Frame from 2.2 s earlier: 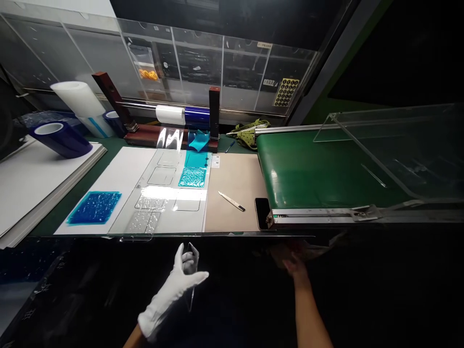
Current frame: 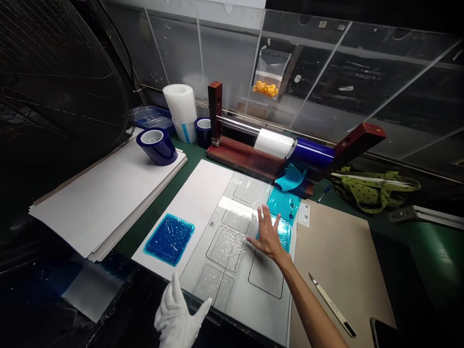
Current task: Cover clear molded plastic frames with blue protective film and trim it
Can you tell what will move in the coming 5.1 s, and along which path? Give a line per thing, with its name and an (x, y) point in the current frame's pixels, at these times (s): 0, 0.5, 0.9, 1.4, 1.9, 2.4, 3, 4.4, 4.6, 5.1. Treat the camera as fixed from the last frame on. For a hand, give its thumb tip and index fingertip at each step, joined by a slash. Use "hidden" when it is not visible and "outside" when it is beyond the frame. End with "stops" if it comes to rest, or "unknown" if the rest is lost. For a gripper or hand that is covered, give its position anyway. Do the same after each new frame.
white-handled craft knife: (332, 304) (332, 304) (332, 304) (332, 304) (325, 297) (287, 308) (222, 271) outside outside outside
clear molded plastic frame: (279, 235) (279, 235) (271, 242) (258, 322) (258, 312) stops
clear molded plastic frame: (214, 286) (214, 286) (214, 286) (214, 286) (214, 286) (214, 286) (214, 286) (268, 276) (268, 274) (268, 270)
blue protective film strip: (283, 205) (283, 205) (283, 208) (276, 256) (275, 234) stops
left hand: (205, 294)/(170, 275) (207, 296)/(174, 277) (207, 309)/(176, 286) outside (246, 326)/(242, 342) (198, 309)/(202, 301) (196, 280)/(200, 267) (267, 260)/(261, 253) unknown
right hand: (250, 233)/(260, 209) (295, 214)/(297, 213) (286, 231)/(292, 226) (282, 334)/(286, 304) (325, 299)/(326, 295) (289, 312)/(280, 300) (216, 266)/(214, 269) outside outside outside/(317, 343)

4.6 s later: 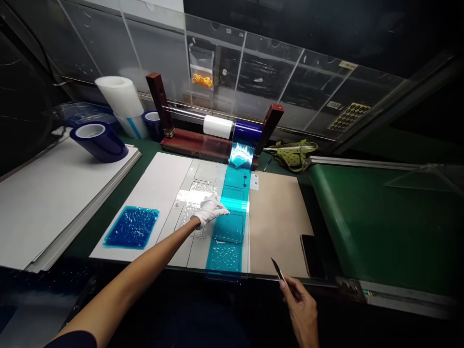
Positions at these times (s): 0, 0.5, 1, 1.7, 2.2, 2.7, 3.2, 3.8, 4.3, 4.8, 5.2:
white-handled craft knife: (283, 280) (264, 253) (198, 199) (211, 203) (227, 213) (209, 241) (210, 240) (256, 251) (260, 251) (261, 243) (238, 237)
clear molded plastic frame: (193, 217) (193, 217) (193, 217) (193, 217) (193, 217) (193, 217) (191, 221) (230, 193) (233, 197) stops
right hand: (282, 281)/(280, 276) (264, 254)/(261, 253) (198, 202)/(196, 206) (216, 205)/(214, 210) (228, 213)/(226, 217) (215, 243)/(213, 246) (211, 243)/(214, 246) (256, 252)/(253, 255) (258, 256)/(256, 262) (254, 243)/(250, 245) (227, 234)/(225, 240)

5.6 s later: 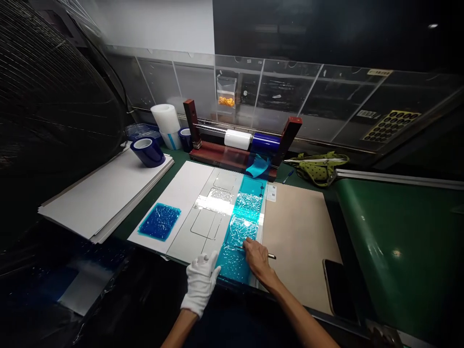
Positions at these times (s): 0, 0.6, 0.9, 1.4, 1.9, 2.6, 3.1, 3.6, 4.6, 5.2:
white-handled craft knife: (256, 252) (292, 283) (284, 283) (254, 261) (254, 251) (248, 211) (285, 228) (270, 244) (240, 240) (229, 233)
clear molded plastic frame: (233, 263) (234, 266) (215, 259) (156, 223) (159, 220) (159, 220) (159, 220) (159, 220) hidden hidden
clear molded plastic frame: (241, 233) (241, 233) (241, 233) (241, 233) (241, 233) (241, 233) (241, 233) (242, 237) (172, 218) (158, 217)
left hand: (216, 265)/(215, 254) (221, 277)/(220, 287) (193, 264)/(195, 266) (138, 225)/(140, 226) (142, 219)/(131, 220) (234, 229)/(232, 218) (235, 229)/(232, 216) (247, 259)/(236, 226) (161, 210)/(163, 210) (146, 209)/(143, 208)
right hand: (248, 246)/(246, 252) (282, 273)/(279, 276) (273, 273)/(273, 275) (250, 258)/(251, 259) (252, 247)/(255, 249) (241, 211)/(241, 216) (276, 226)/(274, 230) (265, 240)/(264, 243) (238, 234)/(239, 233) (230, 234)/(234, 235)

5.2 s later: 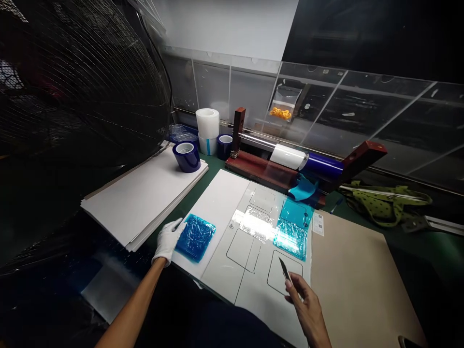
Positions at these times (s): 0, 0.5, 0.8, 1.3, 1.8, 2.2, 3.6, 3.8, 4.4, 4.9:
white-handled craft knife: (290, 281) (277, 261) (273, 255) (302, 274) (347, 309) (353, 326) (361, 331) stops
clear molded plastic frame: (257, 223) (257, 223) (257, 223) (252, 226) (240, 273) (235, 290) hidden hidden hidden hidden
clear protective film strip: (267, 199) (267, 199) (267, 199) (263, 198) (262, 211) (260, 213) (263, 204) stops
left hand: (184, 223)/(179, 219) (258, 245)/(257, 218) (261, 251)/(264, 219) (251, 229)/(265, 224) (233, 282)/(255, 279) (226, 310)/(248, 304) unknown
right hand: (287, 280)/(284, 276) (278, 258)/(276, 260) (273, 252)/(271, 254) (302, 271)/(300, 275) (334, 312)/(332, 304) outside/(335, 333) outside unknown

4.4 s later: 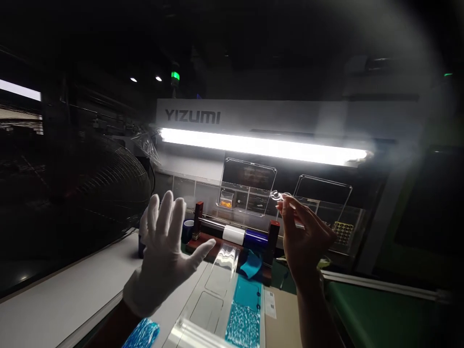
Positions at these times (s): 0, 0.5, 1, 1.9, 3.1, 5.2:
clear molded plastic frame: (246, 187) (220, 192) (196, 188) (211, 177) (200, 309) (220, 293)
clear molded plastic frame: (322, 201) (295, 195) (262, 185) (289, 183) (262, 330) hidden
left hand: (210, 238)/(183, 203) (230, 213)/(221, 161) (213, 210)/(197, 163) (231, 203)/(219, 150) (191, 335)/(211, 265) (201, 272)/(203, 298)
right hand: (283, 207)/(282, 196) (257, 206)/(251, 199) (338, 214)/(300, 186) (367, 232)/(314, 195) outside/(281, 304) unknown

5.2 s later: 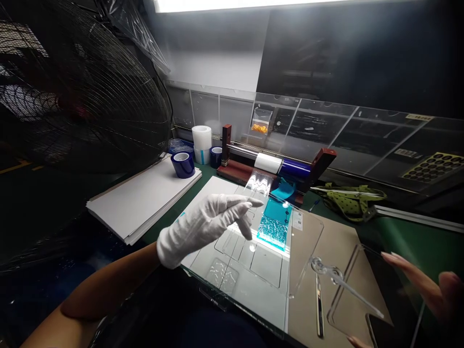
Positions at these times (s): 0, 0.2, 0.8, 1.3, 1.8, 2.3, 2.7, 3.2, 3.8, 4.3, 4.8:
clear molded plastic frame: (290, 242) (292, 241) hidden hidden (433, 74) (246, 243) (240, 249) (232, 247) (234, 256) (235, 237) (234, 268)
clear molded plastic frame: hidden hidden hidden hidden hidden (362, 291) (319, 298) (299, 274) (307, 286) (286, 232) (248, 215)
left hand: (252, 209)/(258, 238) (251, 206)/(252, 216) (244, 191)/(219, 129) (223, 157)/(194, 93) (239, 193)/(206, 99) (254, 303)/(264, 200) (251, 309)/(245, 213) (240, 274)/(260, 228) (225, 288)/(258, 234) (242, 256)/(226, 221) (241, 291)/(239, 260)

